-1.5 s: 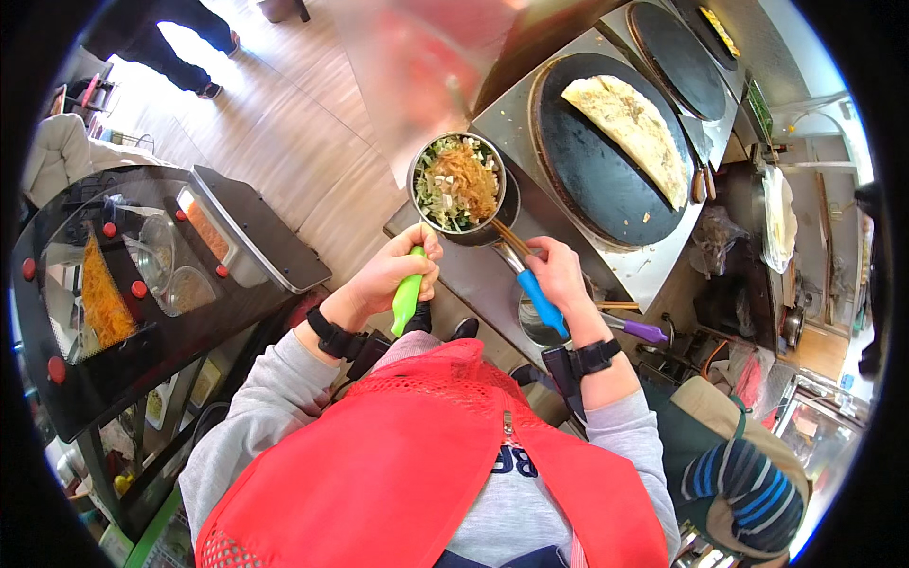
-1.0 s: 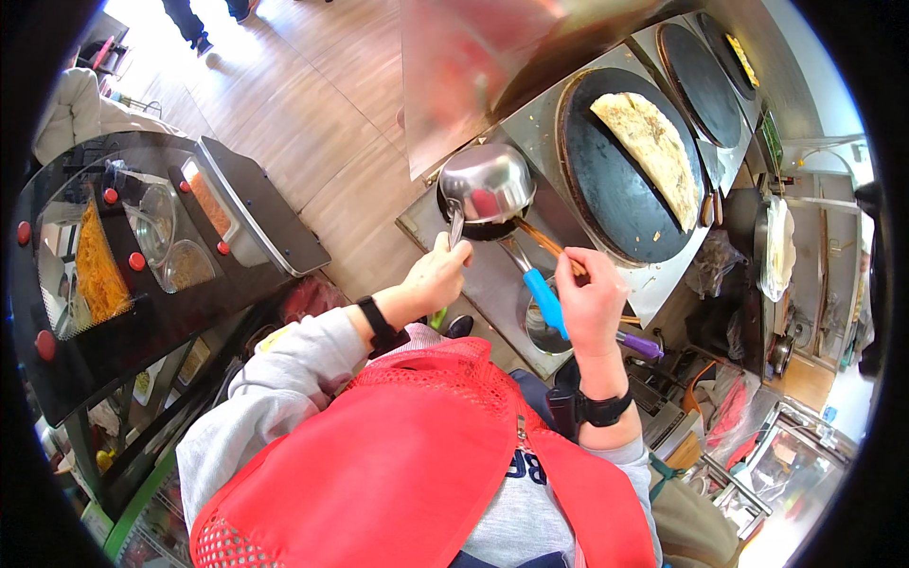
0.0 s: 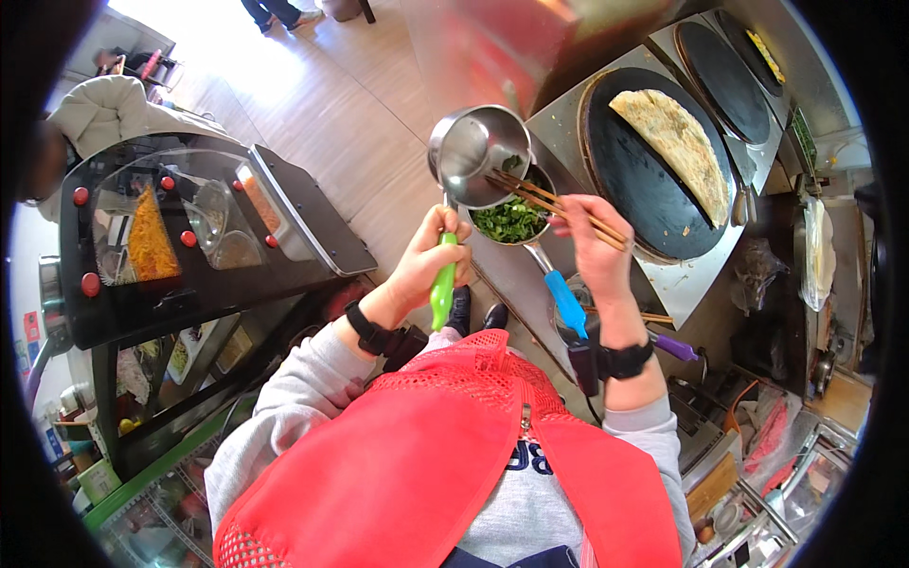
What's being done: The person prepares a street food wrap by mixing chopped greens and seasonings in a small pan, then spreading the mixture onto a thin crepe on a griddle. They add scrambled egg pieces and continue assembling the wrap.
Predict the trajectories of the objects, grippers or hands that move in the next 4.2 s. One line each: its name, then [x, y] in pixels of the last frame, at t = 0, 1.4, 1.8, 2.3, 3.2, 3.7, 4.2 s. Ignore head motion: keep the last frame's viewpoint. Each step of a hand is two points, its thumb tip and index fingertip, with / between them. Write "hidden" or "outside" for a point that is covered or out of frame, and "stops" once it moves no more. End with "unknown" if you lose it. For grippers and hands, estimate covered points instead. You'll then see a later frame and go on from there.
steel saucepan with green handle: [480, 156] [501, 178] [134, 448] [69, 416] hidden hidden hidden
steel saucepan with blue handle: [513, 213] [513, 213] [513, 213] [513, 213] [513, 213] [513, 213] [557, 269]
pair of wooden chopsticks: [557, 207] [606, 196] [576, 187] [577, 182] [580, 300] [637, 535] [700, 523]
left hand: [464, 253]/[452, 227] [477, 296]/[481, 272] [249, 498]/[223, 500] [56, 436]/[56, 436] [192, 408]/[195, 374] [531, 235]/[536, 254] [540, 303]/[535, 312]
right hand: [566, 197]/[560, 198] [618, 188]/[611, 191] [604, 186]/[598, 186] [616, 192]/[605, 191] [616, 326]/[606, 317] [637, 540]/[636, 529] [689, 526]/[686, 518]

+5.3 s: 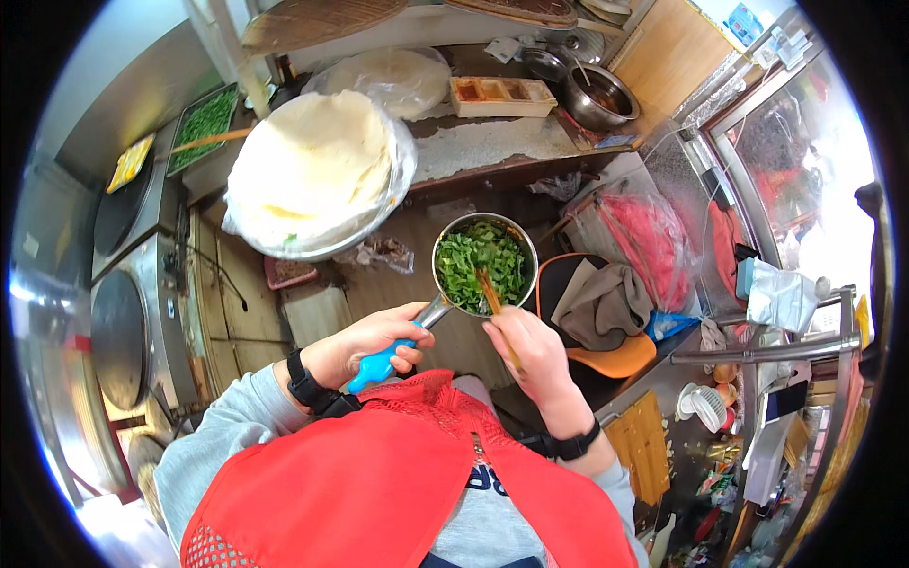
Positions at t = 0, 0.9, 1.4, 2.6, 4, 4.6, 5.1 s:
steel saucepan with blue handle: [484, 266] [458, 126] [467, 125] [472, 127] [474, 127] [479, 130] [488, 132]
pair of wooden chopsticks: [498, 318] [505, 227] stops
small seasoning spoon: hidden [541, 126] [552, 120] [486, 105] [500, 92] [487, 105] [503, 108]
left hand: [425, 337]/[440, 315] [442, 159]/[440, 159] [452, 163]/[453, 160] [465, 166]/[452, 167] [468, 165]/[454, 166] [471, 169]/[458, 167] [475, 169]/[463, 165]
right hand: [490, 332]/[500, 326] [560, 126]/[534, 141] [559, 121]/[560, 119] [501, 98]/[501, 100] [509, 98]/[508, 96] [505, 97]/[505, 100] [520, 101]/[519, 104]

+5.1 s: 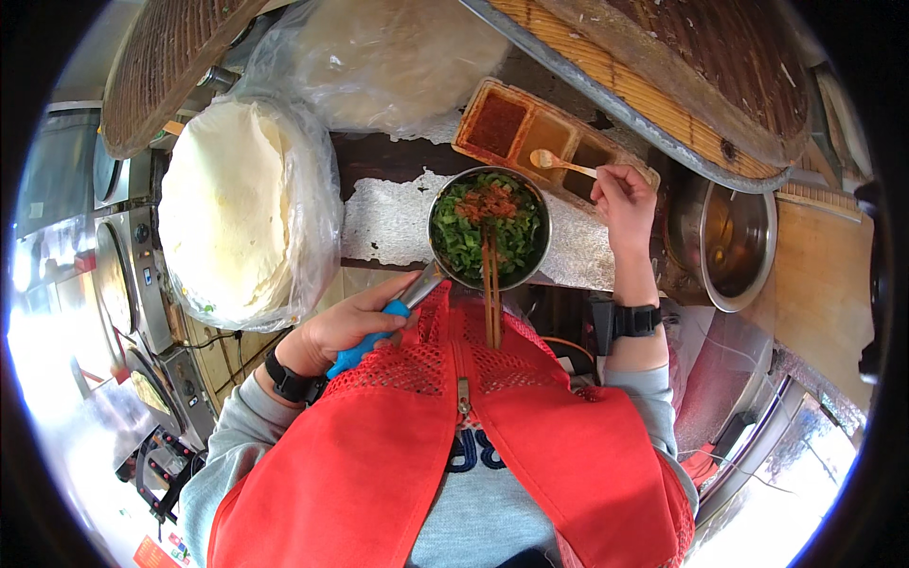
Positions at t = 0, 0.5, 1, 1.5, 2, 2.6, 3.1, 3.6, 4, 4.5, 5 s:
steel saucepan with blue handle: [490, 229] [490, 229] [490, 229] [520, 242] [520, 242] [525, 245] [552, 257] stops
small seasoning spoon: [565, 165] [555, 167] [602, 162] [606, 193] [612, 196] [647, 202] [640, 216] [639, 219] [655, 222] [653, 224] [623, 250]
left hand: [401, 329]/[417, 274] [400, 328]/[419, 274] [400, 329]/[420, 273] [423, 330]/[449, 275] [421, 329]/[444, 276] [428, 329]/[450, 275] [454, 328]/[474, 280] [458, 331]/[476, 283] [443, 336]/[466, 280] [442, 333]/[462, 277] [450, 333]/[475, 281]
right hand: [600, 171]/[596, 173] [583, 164]/[581, 166] [621, 183]/[621, 183] [626, 203]/[624, 205] [633, 210]/[631, 212] [655, 222]/[657, 219] [649, 229]/[647, 227] [650, 233]/[645, 230] [660, 241]/[655, 238] [657, 241]/[652, 239] [637, 274]/[636, 270]

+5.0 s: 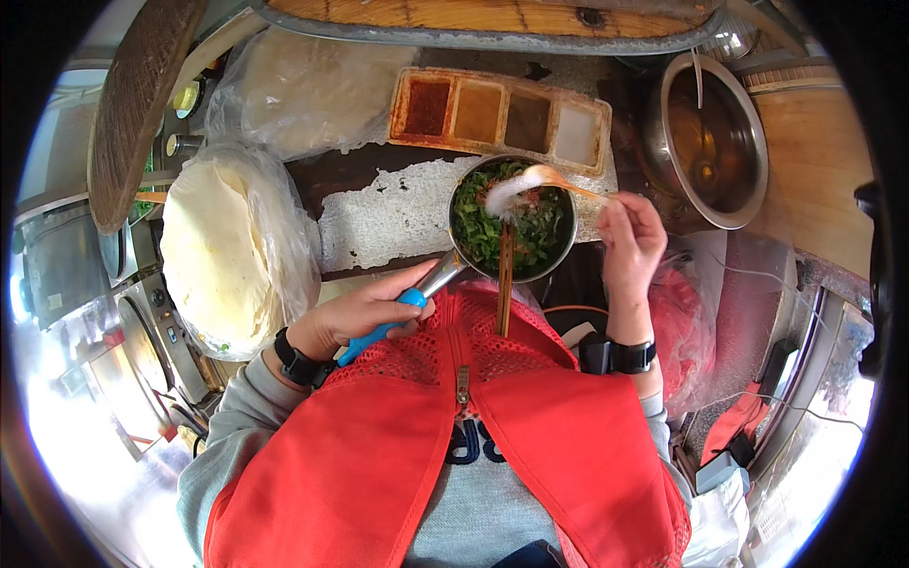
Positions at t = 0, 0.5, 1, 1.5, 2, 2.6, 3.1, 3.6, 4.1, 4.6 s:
steel saucepan with blue handle: [513, 219] [509, 219] [511, 217] [509, 215] [512, 215] [593, 193] [625, 183] [624, 181] [623, 179] [620, 175]
small seasoning spoon: [565, 185] [603, 160] [587, 154] [597, 166] [600, 164] [584, 89] stops
long metal oil ladle: [700, 111] [700, 111] [700, 111] [700, 111] [700, 111] [676, 69] [729, 189] [713, 237] [702, 244] [738, 226]
left hand: [420, 316]/[443, 262] [421, 316]/[444, 263] [420, 316]/[444, 263] [419, 314]/[443, 259] [418, 309]/[444, 255] [494, 266]/[518, 216] [524, 247]/[550, 208] [529, 237]/[557, 214] [533, 236]/[558, 208] [530, 235]/[555, 202]
right hand: [612, 212]/[610, 208] [630, 178]/[630, 176] [609, 163]/[610, 163] [636, 184]/[631, 184] [633, 184]/[626, 182] [667, 72]/[683, 74] [767, 215]/[761, 223] [752, 303]/[740, 309] [689, 307]/[686, 318] [768, 269]/[758, 278]

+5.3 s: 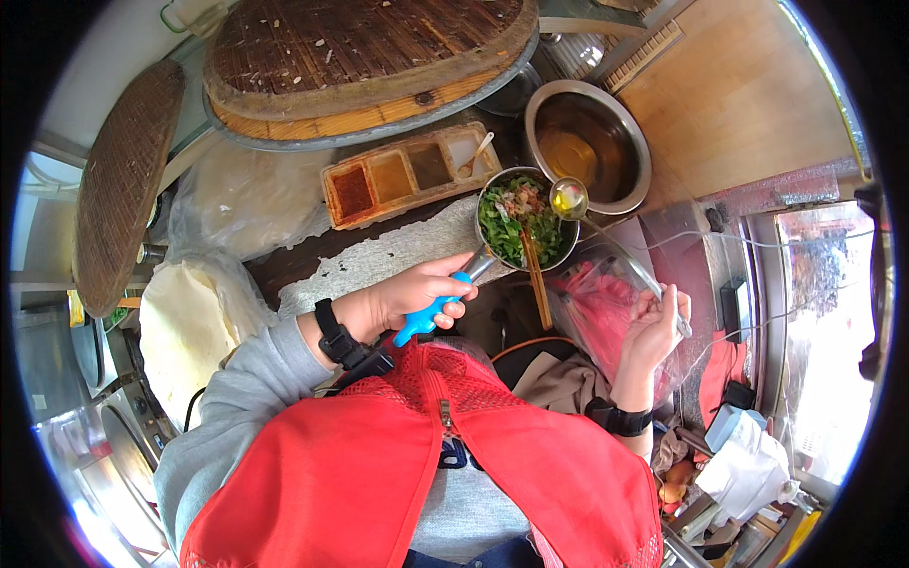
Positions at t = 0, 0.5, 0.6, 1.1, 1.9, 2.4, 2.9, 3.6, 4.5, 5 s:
steel saucepan with blue handle: [527, 220] [450, 214] [382, 218] [157, 393] [161, 500] [127, 484] [113, 466] [108, 457] stops
pair of wooden chopsticks: [537, 280] [537, 280] [537, 280] [537, 280] [148, 466] [127, 448] [117, 437] [116, 430] [114, 424] [114, 414]
long metal oil ladle: [621, 253] [636, 208] [629, 196] hidden hidden hidden hidden hidden hidden hidden
left hand: [469, 289]/[486, 259] [391, 335]/[413, 276] [357, 352]/[363, 290] [214, 472]/[208, 432] [195, 527]/[191, 509] [156, 510]/[152, 496] [139, 494]/[134, 478] [134, 486]/[132, 474] stops
right hand: [669, 290]/[664, 297] [657, 222]/[653, 225] [654, 215]/[655, 215] [485, 210]/[532, 156] [131, 479]/[136, 477] [116, 468]/[120, 467] [104, 451]/[108, 452] [101, 444]/[105, 443] stops

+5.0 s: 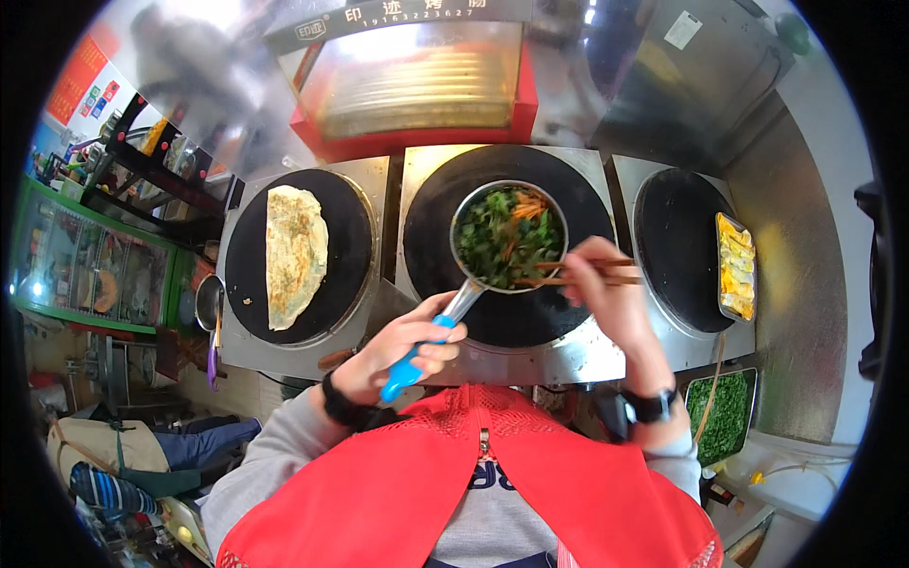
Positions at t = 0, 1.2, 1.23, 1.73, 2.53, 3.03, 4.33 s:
pair of wooden chopsticks: [577, 273] [572, 234] [569, 242] [551, 255] [559, 286] [552, 289] [560, 239]
left hand: [457, 329]/[476, 291] [482, 310]/[494, 276] [479, 311]/[490, 279] [457, 326]/[477, 289] [461, 329]/[484, 288] [461, 334]/[481, 293] [466, 341]/[483, 300]
right hand: [558, 252]/[560, 261] [573, 225]/[576, 237] [568, 229]/[572, 242] [559, 242]/[558, 254] [545, 282]/[547, 274] [553, 287]/[552, 281] [544, 250]/[545, 249]

